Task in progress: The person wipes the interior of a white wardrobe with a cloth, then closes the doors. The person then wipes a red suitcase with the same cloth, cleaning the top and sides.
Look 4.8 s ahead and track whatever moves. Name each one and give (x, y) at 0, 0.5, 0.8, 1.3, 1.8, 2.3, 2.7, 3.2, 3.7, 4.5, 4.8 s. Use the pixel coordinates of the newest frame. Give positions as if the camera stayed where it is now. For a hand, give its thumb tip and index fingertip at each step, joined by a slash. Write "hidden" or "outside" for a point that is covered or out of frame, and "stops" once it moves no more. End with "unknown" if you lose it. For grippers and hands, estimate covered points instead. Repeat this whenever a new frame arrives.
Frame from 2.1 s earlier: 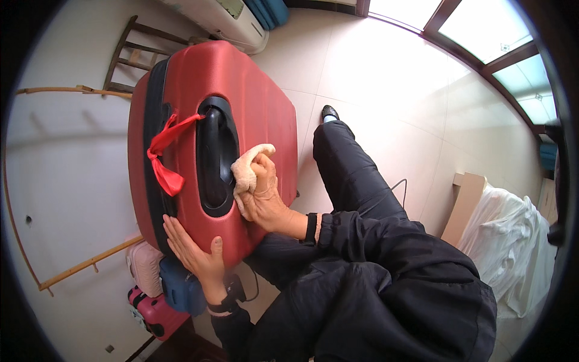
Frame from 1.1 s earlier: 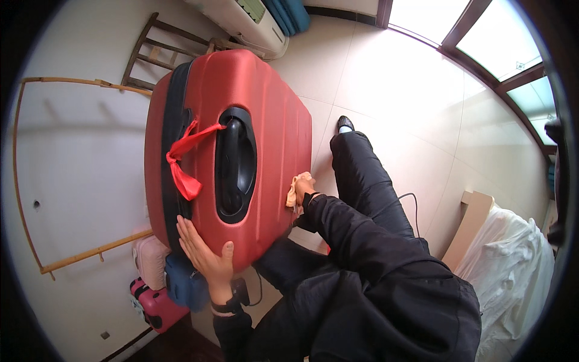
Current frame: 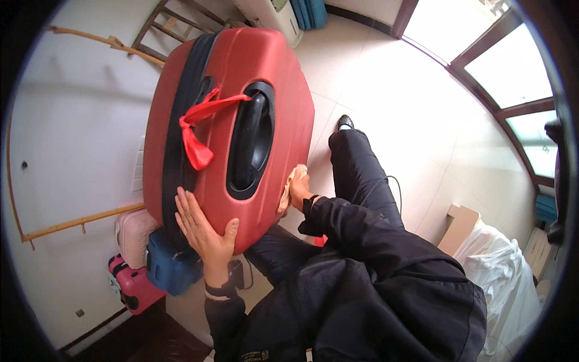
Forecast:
red hard-shell suitcase: (231, 136) (207, 150) (194, 164) (193, 176) (201, 163) (250, 128) (281, 91) (274, 70) (279, 61) (304, 64) (305, 65)
pale orange cloth: (291, 186) (293, 181) (287, 192) (216, 177) (218, 185) (329, 94) (357, 47) (307, 113) (350, 74) (377, 7) (380, 9)
left hand: (239, 216)/(186, 191) (244, 206)/(190, 185) (242, 198)/(195, 182) (190, 207)/(166, 209) (176, 198)/(161, 191) (263, 204)/(221, 195) (243, 183)/(227, 164) (190, 65)/(180, 62) (192, 52)/(192, 53) (245, 143)/(227, 121) (231, 81)/(227, 63)
right hand: (297, 166)/(299, 173) (297, 154)/(292, 162) (286, 163)/(278, 173) (239, 199)/(220, 178) (247, 214)/(226, 205) (337, 126)/(333, 100) (369, 68)/(367, 44) (304, 176)/(296, 143) (355, 117)/(354, 95) (382, 20)/(376, 7) (374, 21)/(372, 13)

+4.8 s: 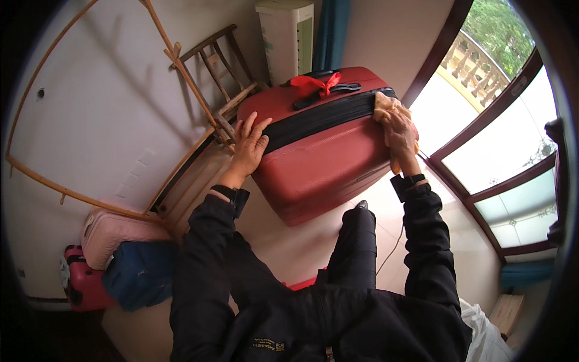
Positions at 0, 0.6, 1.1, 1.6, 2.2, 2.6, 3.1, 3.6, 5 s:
red hard-shell suitcase: (324, 143) (328, 143) (321, 164) (322, 161) (325, 159) (324, 161) (343, 163) (340, 163) (347, 156)
pale orange cloth: (389, 110) (293, 182) (341, 147) (378, 108) (287, 216) (359, 166) (392, 139) (382, 157) (352, 217)
left hand: (266, 136)/(267, 119) (264, 173)/(264, 153) (266, 195)/(261, 177) (270, 194)/(265, 176) (269, 190)/(264, 171) (267, 188)/(264, 169) (313, 199)/(307, 164) (310, 193)/(308, 164) (324, 194)/(334, 167)
right hand: (382, 119)/(382, 113) (272, 234)/(264, 213) (340, 174)/(332, 158) (370, 122)/(363, 108) (295, 254)/(280, 246) (351, 187)/(354, 172) (409, 121)/(404, 116) (396, 141)/(385, 137) (348, 246)/(344, 231)

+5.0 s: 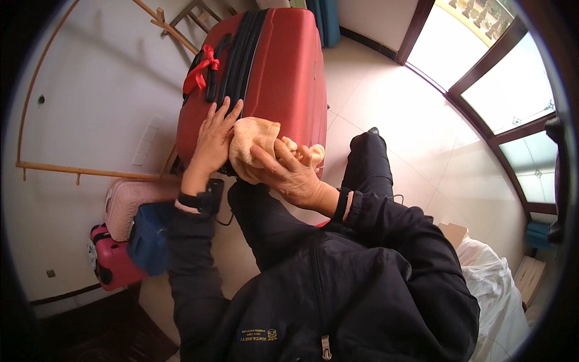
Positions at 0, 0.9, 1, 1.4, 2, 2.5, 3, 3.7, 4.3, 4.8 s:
red hard-shell suitcase: (255, 86) (245, 102) (245, 105) (245, 102) (247, 96) (246, 89) (239, 93) (241, 94) (251, 93) (247, 98)
pale orange cloth: (262, 145) (280, 179) (288, 179) (267, 176) (287, 209) (235, 107) (253, 65) (270, 38) (245, 149) (291, 171)
left hand: (239, 127)/(242, 99) (241, 127)/(241, 100) (241, 126)/(242, 100) (244, 123)/(243, 98) (212, 125)/(197, 105) (212, 128)/(201, 111) (214, 132)/(201, 111) (210, 130)/(197, 110) (209, 121)/(197, 105) (207, 121)/(195, 105)
right hand: (268, 175)/(250, 160) (287, 191)/(272, 189) (294, 190)/(282, 188) (266, 196)/(258, 187) (285, 201)/(266, 195) (245, 117)/(229, 123) (267, 64)/(248, 72) (265, 34)/(254, 33) (256, 176)/(239, 165) (296, 172)/(275, 171)

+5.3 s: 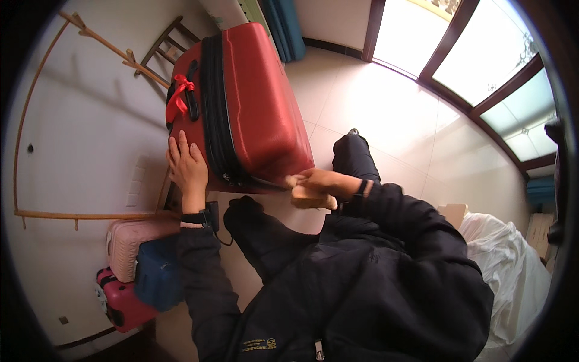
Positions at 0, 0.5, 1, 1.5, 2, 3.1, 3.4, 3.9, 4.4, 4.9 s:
pale orange cloth: (309, 195) (280, 170) (328, 124) (282, 149) (345, 151) (329, 167) (331, 168) (328, 169) stops
right hand: (294, 200)/(293, 197) (280, 188)/(273, 176) (328, 147)/(323, 136) (292, 170)/(274, 165) (347, 140)/(346, 125) (328, 162)/(327, 145) (329, 162)/(327, 146) (327, 164)/(325, 147) stops

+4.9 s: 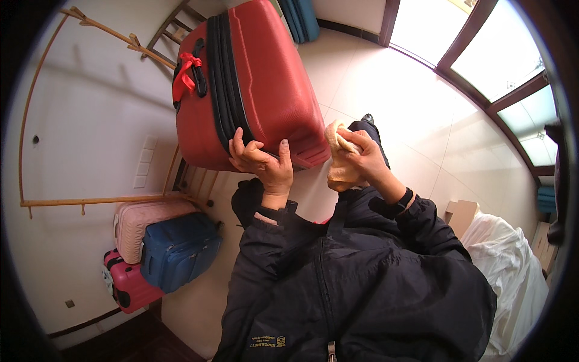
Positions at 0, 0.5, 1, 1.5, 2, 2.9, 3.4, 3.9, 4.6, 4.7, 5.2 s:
red hard-shell suitcase: (249, 88) (249, 88) (249, 88) (249, 88) (251, 86) (264, 82) (256, 87) (265, 87) (254, 86) (255, 86) (251, 93)
pale orange cloth: (342, 156) (341, 156) (341, 157) (286, 127) (333, 169) (291, 87) (272, 39) (290, 98) (331, 136) (350, 119) (289, 120)
left hand: (282, 140)/(263, 143) (280, 144)/(263, 142) (277, 150)/(267, 141) (239, 139)/(239, 122) (267, 108)/(268, 92) (258, 114)/(255, 91) (247, 125)/(243, 103) (250, 124)/(245, 101) (252, 130)/(246, 104) (253, 132)/(247, 105) (243, 157)/(239, 132)
right hand: (340, 152)/(338, 134) (340, 152)/(337, 134) (341, 153)/(339, 135) (295, 157)/(274, 149) (332, 162)/(324, 148) (288, 93)/(292, 68) (268, 31)/(274, 29) (282, 106)/(292, 86) (330, 116)/(320, 119) (346, 109)/(342, 93) (281, 129)/(294, 104)

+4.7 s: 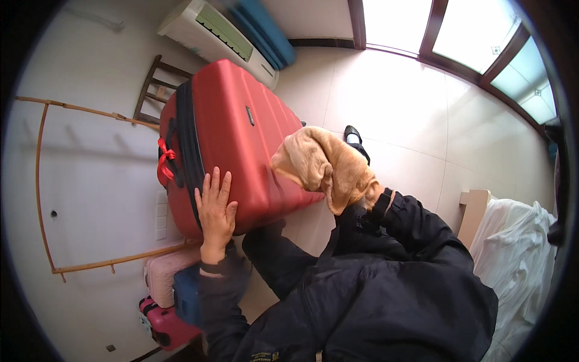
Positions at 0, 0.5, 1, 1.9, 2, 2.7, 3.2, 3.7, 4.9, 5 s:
red hard-shell suitcase: (233, 147) (233, 147) (223, 149) (223, 149) (227, 147) (240, 146) (235, 149) (232, 147) (225, 164) (226, 165)
pale orange cloth: (324, 166) (274, 169) (271, 137) (290, 133) (291, 146) (309, 157) (273, 108) (256, 103) (247, 106) (249, 112)
left hand: (238, 199)/(228, 172) (235, 222)/(228, 197) (240, 230)/(237, 209) (243, 217)/(237, 194) (240, 216)/(234, 193) (234, 216)/(227, 192) (239, 216)/(232, 192) (241, 217)/(236, 195) (219, 237)/(210, 214) (219, 238)/(210, 214)
right hand: (317, 158)/(313, 139) (268, 180)/(276, 152) (263, 129)/(268, 108) (285, 117)/(283, 119) (291, 128)/(291, 131) (314, 136)/(303, 148) (267, 97)/(262, 103) (255, 106)/(252, 97) (244, 100)/(244, 104) (247, 110)/(248, 108)

